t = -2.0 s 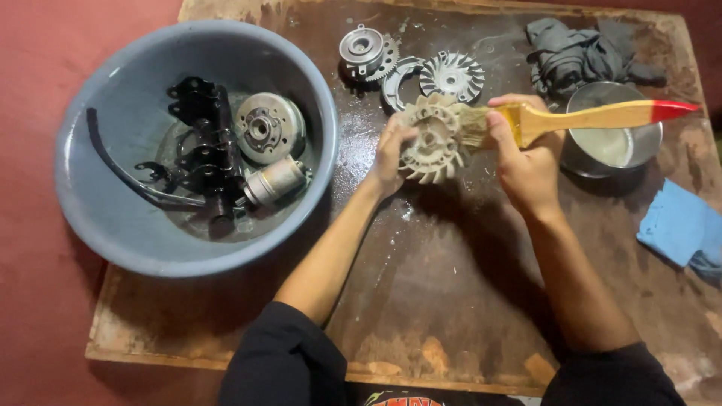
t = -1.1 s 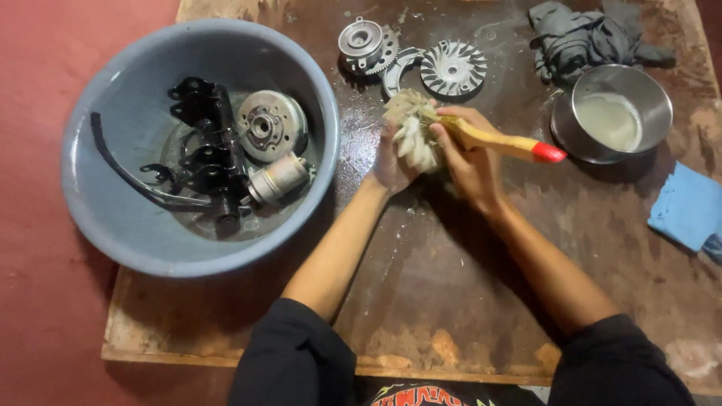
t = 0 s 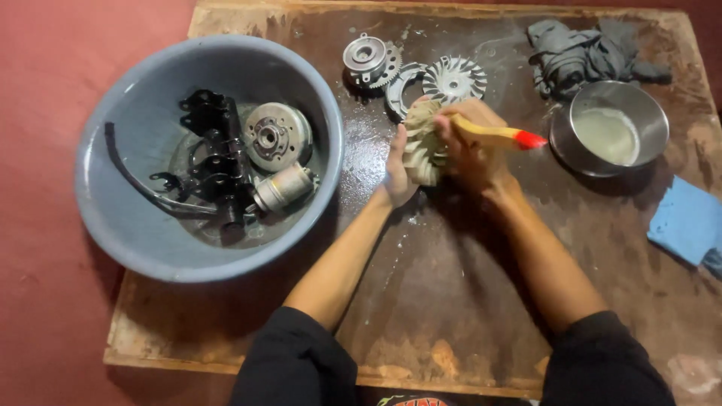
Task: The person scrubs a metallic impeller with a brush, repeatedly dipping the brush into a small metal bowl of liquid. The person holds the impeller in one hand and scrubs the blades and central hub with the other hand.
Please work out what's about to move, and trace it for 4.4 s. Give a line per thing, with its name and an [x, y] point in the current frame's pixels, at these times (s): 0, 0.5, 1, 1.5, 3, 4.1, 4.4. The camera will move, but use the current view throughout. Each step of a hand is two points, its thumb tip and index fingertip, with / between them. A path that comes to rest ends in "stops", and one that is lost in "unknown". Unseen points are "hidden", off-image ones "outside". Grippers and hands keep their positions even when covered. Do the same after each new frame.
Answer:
beige finned impeller: [424, 142] [427, 148] [426, 144] [420, 139] [441, 143] [422, 132] [421, 135]
wooden paintbrush with red tip: [483, 132] [498, 151] [499, 137] [486, 134] [584, 72] [464, 126] [475, 101]
left hand: [398, 127]/[437, 118] [403, 121]/[436, 106] [402, 121]/[434, 100] [389, 118]/[423, 96] [400, 120]/[457, 119] [396, 122]/[443, 115] [410, 130]/[437, 113]
right hand: [442, 119]/[444, 118] [436, 131]/[443, 125] [437, 125]/[439, 124] [438, 129]/[436, 131] [498, 70]/[498, 74] [437, 119]/[445, 115] [434, 100]/[442, 103]

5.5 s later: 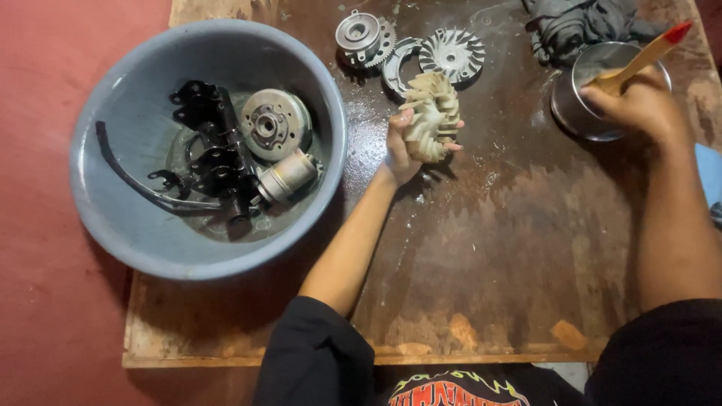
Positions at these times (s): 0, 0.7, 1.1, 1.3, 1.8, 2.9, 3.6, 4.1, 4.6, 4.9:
beige finned impeller: [431, 116] [433, 116] [436, 119] [438, 118] [435, 115] [436, 119] [445, 127] [430, 121] [421, 117] [425, 114]
wooden paintbrush with red tip: [634, 68] [684, 59] [681, 59] [561, 84] [511, 59] [541, 43] [554, 55] [535, 73] [475, 94] [501, 74]
left hand: [407, 112]/[446, 95] [414, 116]/[444, 91] [417, 119]/[424, 65] [422, 115]/[431, 68] [421, 117]/[443, 85] [414, 119]/[449, 101] [422, 129]/[450, 114] [401, 125]/[432, 113] [392, 111]/[421, 99] [397, 108]/[425, 98]
right hand: [585, 94]/[598, 86] [654, 72]/[661, 67] [638, 58]/[643, 42] [505, 62]/[504, 54] [467, 68]/[469, 72] [483, 65]/[483, 81] [501, 72]/[491, 87] [496, 75]/[489, 84] [453, 95]/[459, 107] [465, 85]/[467, 82]

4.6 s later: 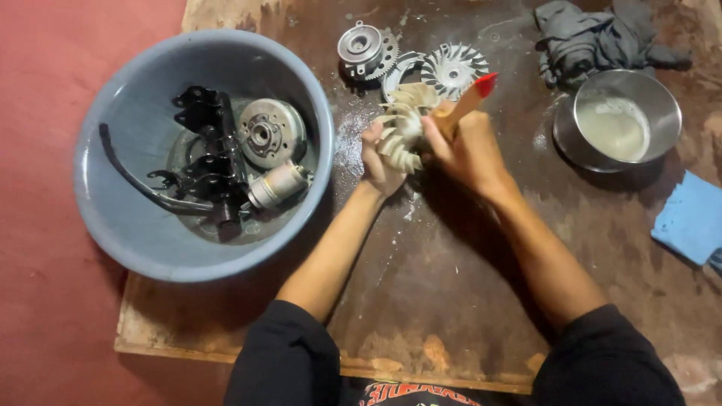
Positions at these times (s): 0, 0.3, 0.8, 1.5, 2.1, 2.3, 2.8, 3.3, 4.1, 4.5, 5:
beige finned impeller: [405, 129] [408, 127] [412, 131] [418, 142] [418, 137] [416, 142] [414, 136] [414, 136] [405, 128] [397, 127] [397, 124]
wooden paintbrush with red tip: [457, 112] [483, 94] [471, 128] [481, 142] [491, 137] [482, 160] [489, 149] [489, 170] [653, 111] [634, 109] [637, 88]
left hand: [373, 122]/[407, 110] [377, 120]/[410, 109] [387, 128]/[412, 88] [406, 133]/[421, 95] [398, 128]/[419, 95] [404, 131]/[421, 102] [392, 124]/[418, 110] [385, 120]/[423, 121] [362, 112]/[426, 103] [345, 112]/[413, 93] [344, 112]/[414, 94]
right hand: [434, 111]/[441, 123] [445, 102]/[448, 99] [437, 120]/[438, 107] [434, 119]/[437, 106] [441, 124]/[442, 107] [428, 132]/[429, 114] [429, 136]/[428, 118] [432, 143]/[427, 127] [616, 121]/[630, 118] [601, 118]/[608, 120] [609, 107]/[617, 100]

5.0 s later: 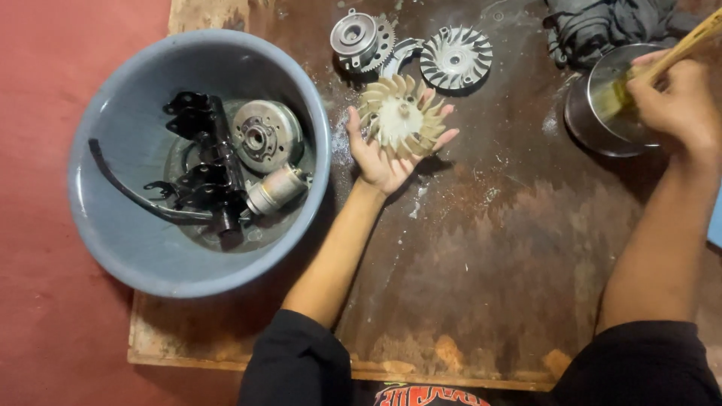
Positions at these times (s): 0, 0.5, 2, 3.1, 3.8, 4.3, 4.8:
wooden paintbrush with red tip: [666, 61] outside [460, 139] [460, 138] [439, 137] [480, 108] [534, 80]
left hand: [346, 107]/[418, 83] [378, 107]/[425, 90] [387, 121]/[421, 113] [389, 118]/[422, 111] [408, 130]/[418, 99] [408, 128]/[415, 96] [407, 128]/[413, 95]
right hand: [634, 84]/[643, 76] outside/[719, 15] [445, 153]/[435, 139] [439, 155]/[437, 136] [440, 152]/[451, 151] [457, 131]/[457, 132] [513, 99]/[505, 82]

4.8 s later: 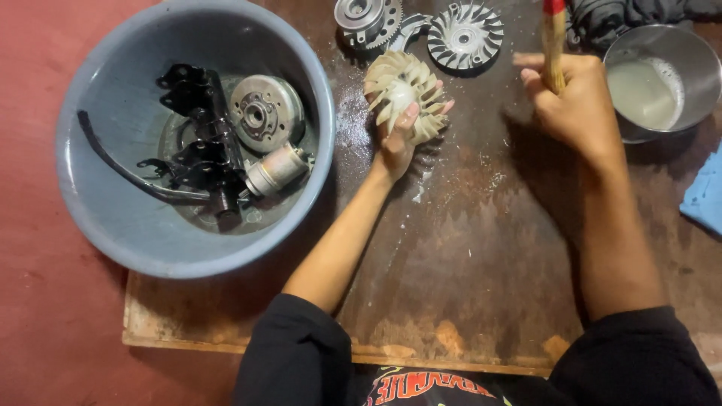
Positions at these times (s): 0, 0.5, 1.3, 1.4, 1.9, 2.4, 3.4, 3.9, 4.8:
beige finned impeller: [404, 97] [405, 95] [410, 95] [412, 96] [413, 97] [418, 96] [416, 98] [412, 92] [425, 102]
wooden paintbrush with red tip: [553, 56] [594, 52] [678, 42] [717, 38] [681, 53] [693, 47] [701, 59] outside [452, 150]
left hand: [415, 105]/[422, 70] [415, 105]/[422, 71] [416, 106]/[429, 70] [416, 109]/[428, 68] [413, 107]/[430, 68] [419, 110]/[434, 69] [401, 101]/[436, 71] [390, 94]/[434, 65] [389, 100]/[425, 91]
right hand: [529, 77]/[522, 58] [549, 60]/[539, 41] [619, 69]/[626, 73] [679, 46]/[685, 38] [644, 71]/[653, 70] [656, 57]/[664, 59] [659, 64]/[654, 64] outside [441, 136]/[421, 116]

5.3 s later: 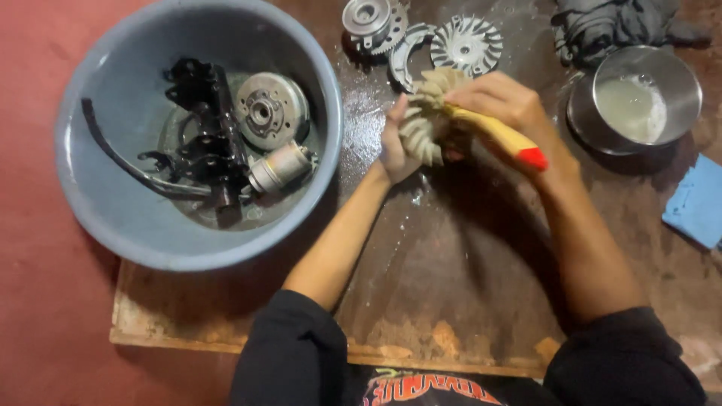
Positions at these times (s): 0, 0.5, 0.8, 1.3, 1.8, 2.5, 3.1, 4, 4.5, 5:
beige finned impeller: [434, 118] [423, 106] [429, 112] [422, 107] [432, 122] [439, 119] [437, 124] [436, 111] stops
wooden paintbrush with red tip: [491, 127] [479, 127] [516, 98] [461, 114] [474, 120] [533, 88] [483, 88] [503, 68] [545, 47] [564, 52]
left hand: [400, 101]/[439, 112] [381, 94]/[431, 91] [399, 103]/[440, 100] [392, 96]/[433, 98] [384, 89]/[455, 97] [396, 90]/[461, 95] [400, 97]/[457, 96] [400, 93]/[447, 93] [394, 93]/[444, 91] [392, 98]/[440, 94]
right hand: [454, 125]/[444, 114] [452, 114]/[458, 101] [458, 101]/[463, 88] [425, 115]/[435, 104] [433, 113]/[432, 99] [459, 86]/[467, 71] [434, 88]/[440, 77] [460, 82]/[470, 79] [486, 62]/[485, 57] [490, 49]/[489, 46]

